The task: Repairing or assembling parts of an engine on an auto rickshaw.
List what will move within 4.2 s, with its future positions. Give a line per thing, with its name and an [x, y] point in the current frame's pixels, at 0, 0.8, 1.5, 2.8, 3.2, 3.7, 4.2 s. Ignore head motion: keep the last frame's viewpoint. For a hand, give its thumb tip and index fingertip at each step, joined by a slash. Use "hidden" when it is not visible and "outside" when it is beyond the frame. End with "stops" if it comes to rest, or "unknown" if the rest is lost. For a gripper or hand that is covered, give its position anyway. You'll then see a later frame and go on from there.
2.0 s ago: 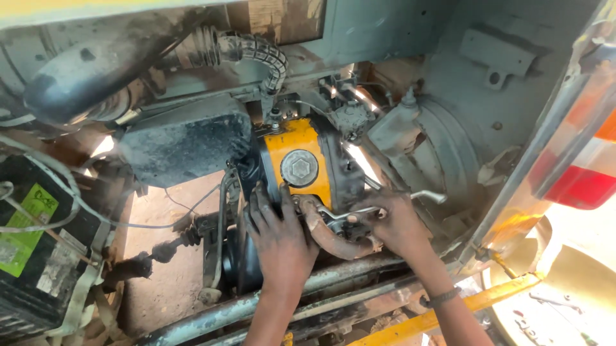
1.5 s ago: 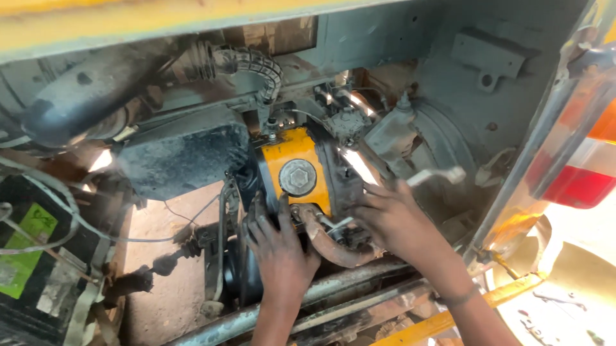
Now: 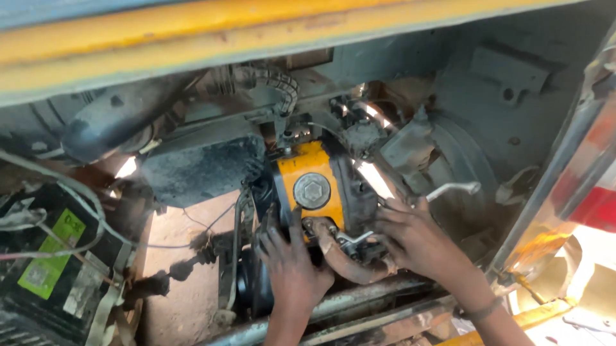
silver offset ring spanner: [406, 212] [392, 201] [398, 222] [368, 182] [378, 191] [397, 204] [398, 218]
right hand: [383, 244]/[370, 228] [367, 229]/[359, 215] [379, 242]/[374, 228] [367, 212]/[353, 186] [367, 217]/[365, 190] [358, 232]/[378, 208] [362, 238]/[390, 222]

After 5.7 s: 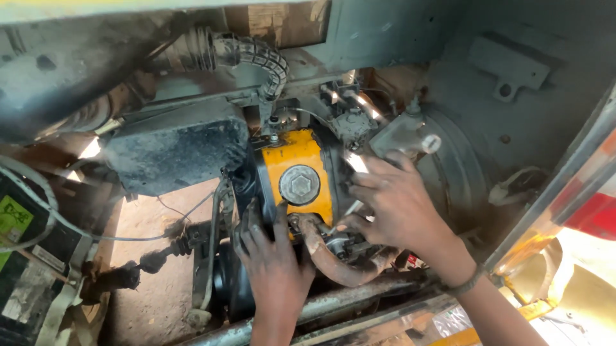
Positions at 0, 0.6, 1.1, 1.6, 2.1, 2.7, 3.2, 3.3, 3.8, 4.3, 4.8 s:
silver offset ring spanner: [380, 185] [394, 213] [389, 223] [383, 221] [384, 216] [374, 187] [393, 209] [395, 208] [396, 217] [394, 217] [433, 221]
left hand: [309, 255]/[277, 206] [304, 265]/[277, 202] [309, 257]/[277, 210] [310, 260]/[277, 206] [316, 261]/[277, 212] [316, 258]/[276, 210] [314, 262]/[279, 212] [315, 261]/[279, 213] [311, 265]/[278, 213] [303, 268]/[268, 222] [301, 262]/[269, 225]
right hand: [355, 226]/[354, 195] [357, 233]/[374, 210] [357, 242]/[372, 220] [358, 241]/[372, 218] [366, 250]/[361, 228] [354, 228]/[354, 209] [361, 239]/[366, 213] [363, 242]/[367, 210] [356, 243]/[373, 192] [370, 241]/[378, 222] [404, 246]/[402, 220]

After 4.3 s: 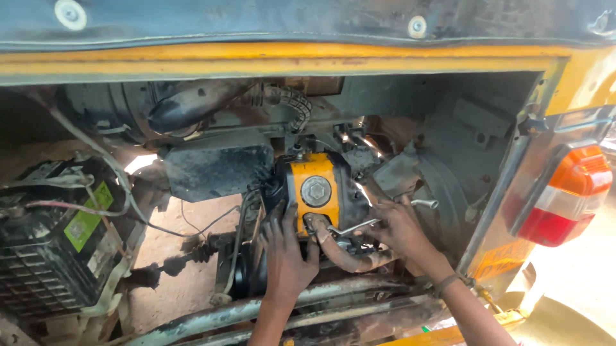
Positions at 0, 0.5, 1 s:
silver offset ring spanner: [383, 217] [409, 216] [312, 186]
left hand: [312, 243]/[291, 204] [311, 237]/[292, 206] [315, 226]/[313, 221]
right hand: [363, 234]/[371, 221] [387, 234]/[388, 216] [318, 219]/[315, 218]

